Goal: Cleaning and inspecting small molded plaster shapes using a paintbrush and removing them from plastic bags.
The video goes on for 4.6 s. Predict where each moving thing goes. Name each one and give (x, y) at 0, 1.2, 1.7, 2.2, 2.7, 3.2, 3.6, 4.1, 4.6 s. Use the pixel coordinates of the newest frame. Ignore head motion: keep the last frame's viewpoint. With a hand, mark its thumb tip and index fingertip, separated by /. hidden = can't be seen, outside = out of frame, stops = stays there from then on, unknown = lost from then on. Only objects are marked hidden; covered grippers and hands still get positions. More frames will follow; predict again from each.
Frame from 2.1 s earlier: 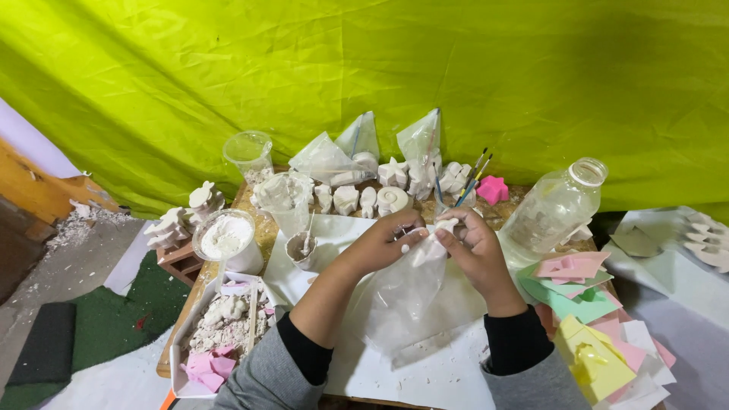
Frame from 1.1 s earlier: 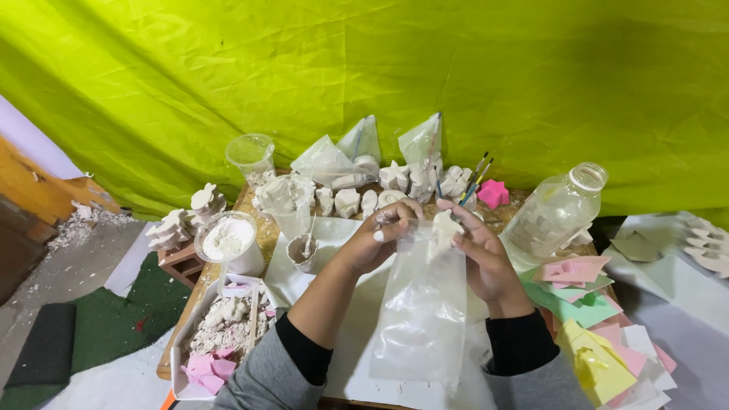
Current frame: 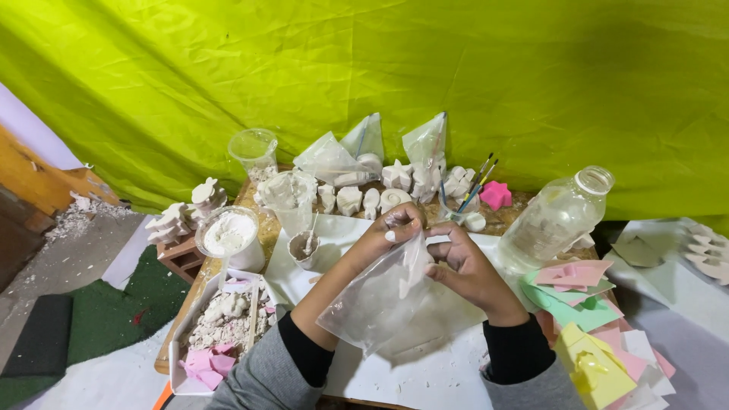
clear plastic bag: (378, 294) (419, 201) (416, 206) (416, 208) (424, 217) (411, 217) (407, 217) (410, 215) (403, 218)
small white plaster shape: (417, 260) (439, 202) (432, 211) (440, 212) (445, 211) (409, 210) (396, 209) (398, 205) (385, 200)
left hand: (420, 220)/(420, 225) (356, 209)/(415, 196) (358, 219)/(416, 193) (430, 214)/(421, 206) (433, 209)/(433, 207) (422, 212)/(419, 211) (412, 210)/(410, 212) (425, 212)/(416, 209) (401, 196)/(399, 195)
right hand: (422, 270)/(422, 234) (471, 224)/(470, 204) (443, 228)/(455, 203) (458, 221)/(473, 219) (468, 224)/(478, 220) (445, 233)/(450, 245) (421, 236)/(445, 251) (414, 256)/(411, 239) (417, 258)/(406, 240)

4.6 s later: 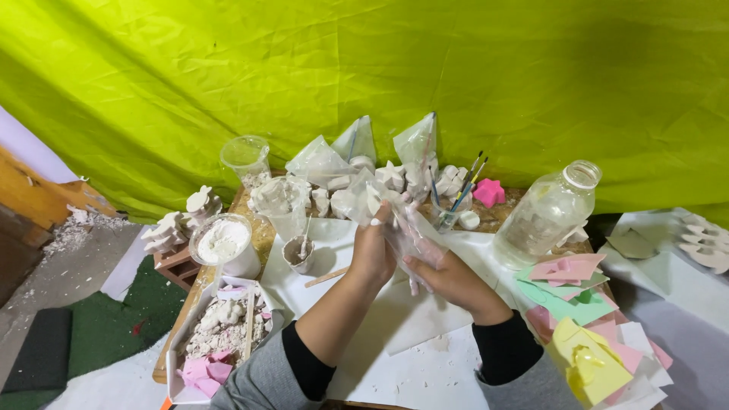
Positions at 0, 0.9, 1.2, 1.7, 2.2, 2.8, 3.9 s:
blue-handled paintbrush: (467, 189) (467, 189) (467, 189) (467, 189) (471, 187) (486, 230) (478, 244)
left hand: (390, 197)/(389, 196) (401, 211)/(414, 207) (356, 197)/(384, 193) (358, 202)/(376, 199) (364, 202)/(382, 197) (368, 206)/(386, 200) (365, 210)/(383, 203)
right hand: (408, 258)/(397, 240) (399, 267)/(380, 260) (433, 249)/(415, 255) (451, 204)/(460, 182) (464, 205)/(477, 185) (513, 241)/(571, 233) (530, 258)/(566, 260)

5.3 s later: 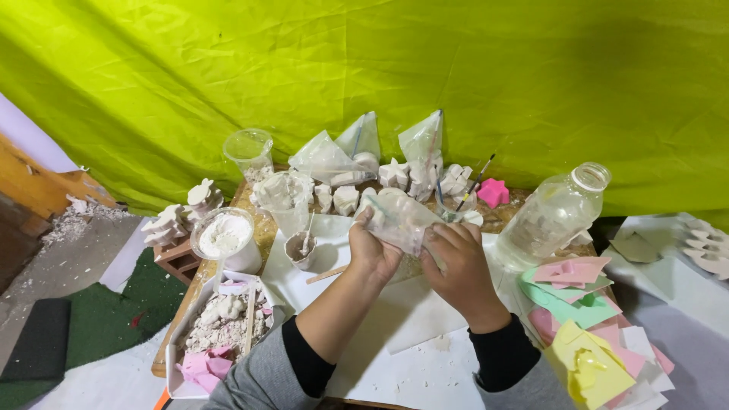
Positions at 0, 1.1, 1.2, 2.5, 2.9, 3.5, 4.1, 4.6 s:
right hand: (424, 247)/(419, 239) (435, 226)/(440, 223) (437, 226)/(444, 216) (442, 225)/(447, 219) (435, 230)/(441, 213) (443, 232)/(445, 218) (452, 218)/(451, 208) (448, 221)/(446, 210)

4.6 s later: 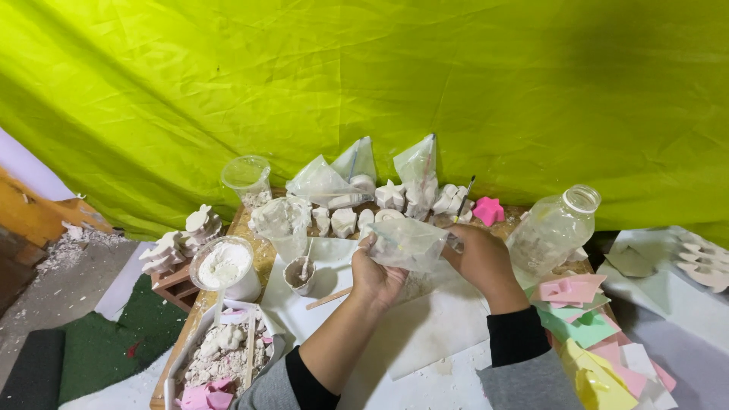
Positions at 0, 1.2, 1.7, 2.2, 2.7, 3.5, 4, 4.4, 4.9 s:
clear plastic bag: (407, 244) (404, 241) (404, 240) (407, 244) (406, 240) (405, 238) (413, 230) (462, 238) (431, 279)
blue-handled paintbrush: hidden hidden hidden hidden hidden hidden hidden (458, 255) (427, 294)
small strip of paint pots: (454, 241) (460, 274) (449, 258) (447, 245) (437, 245) hidden hidden hidden hidden
left hand: (376, 232)/(389, 227) (374, 232)/(386, 230) (373, 231)/(386, 230) (380, 230)/(394, 229) (378, 235)/(393, 233) (380, 233)/(400, 231) (385, 233)/(414, 231) (472, 337)/(478, 339) (418, 241)/(416, 238)
right hand: (445, 245)/(442, 233) (453, 281)/(456, 276) (461, 258)/(459, 251) (438, 248)/(444, 238) (438, 249)/(437, 243) (438, 243)/(432, 247) (441, 239)/(441, 236) (496, 239)/(496, 239) (465, 261)/(460, 257)

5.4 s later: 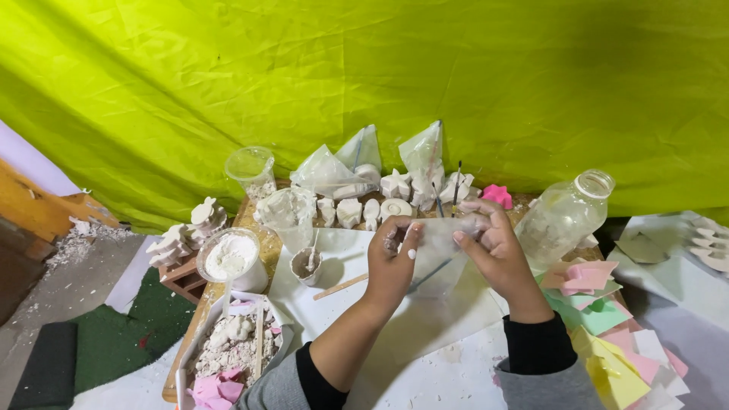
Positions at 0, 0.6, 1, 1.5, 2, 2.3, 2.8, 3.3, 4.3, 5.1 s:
clear plastic bag: (436, 260) (435, 261) (439, 263) (434, 268) (440, 266) (438, 270) (439, 273) (433, 251) (361, 171) (353, 170)
blue-handled paintbrush: (433, 273) (434, 272) (439, 267) (434, 277) (446, 266) (438, 275) (430, 262) (422, 250) hidden (355, 172)
left hand: (416, 225)/(421, 228) (412, 221)/(422, 214) (429, 230)/(425, 235) (422, 230)/(419, 229) (445, 251)/(441, 245) (433, 239)/(439, 247) (451, 266)/(445, 251) (424, 261)/(422, 247) (360, 181)/(347, 167) (371, 207)/(361, 183)
right hand: (465, 236)/(472, 202) (453, 247)/(448, 229) (461, 240)/(458, 238) (456, 246)/(445, 240) (458, 249)/(445, 246) (456, 252)/(448, 241) (458, 257)/(452, 248) (464, 245)/(463, 227) (466, 227)/(459, 220) (457, 232)/(451, 224)

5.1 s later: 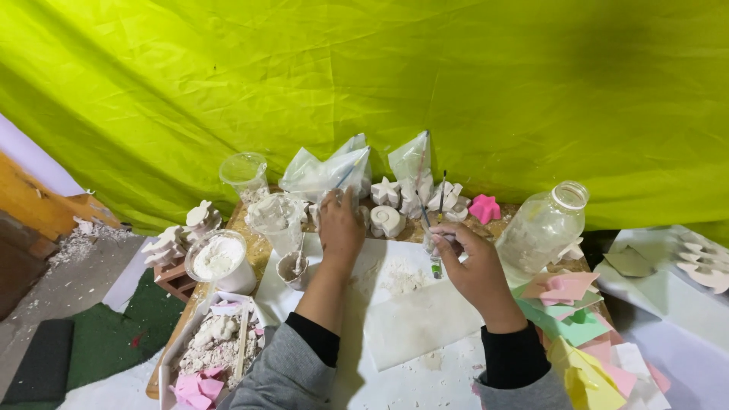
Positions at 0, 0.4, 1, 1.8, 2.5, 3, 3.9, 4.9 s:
clear plastic bag: (424, 323) (424, 323) (424, 323) (436, 310) (425, 265) (393, 288) (387, 303) (394, 297)
left hand: (359, 213)/(350, 190) (360, 212)/(351, 192) (408, 247)/(412, 240) (395, 300)/(400, 300) (375, 236)/(377, 223) (390, 252)/(387, 248) (397, 259)/(392, 255) (402, 262)/(398, 261)
right hand: (435, 238)/(430, 231) (425, 245)/(421, 239) (608, 261)/(621, 268) (605, 237)/(619, 237) (433, 252)/(435, 248) (530, 246)/(521, 240) (561, 263)/(566, 262) (635, 246)/(694, 249)

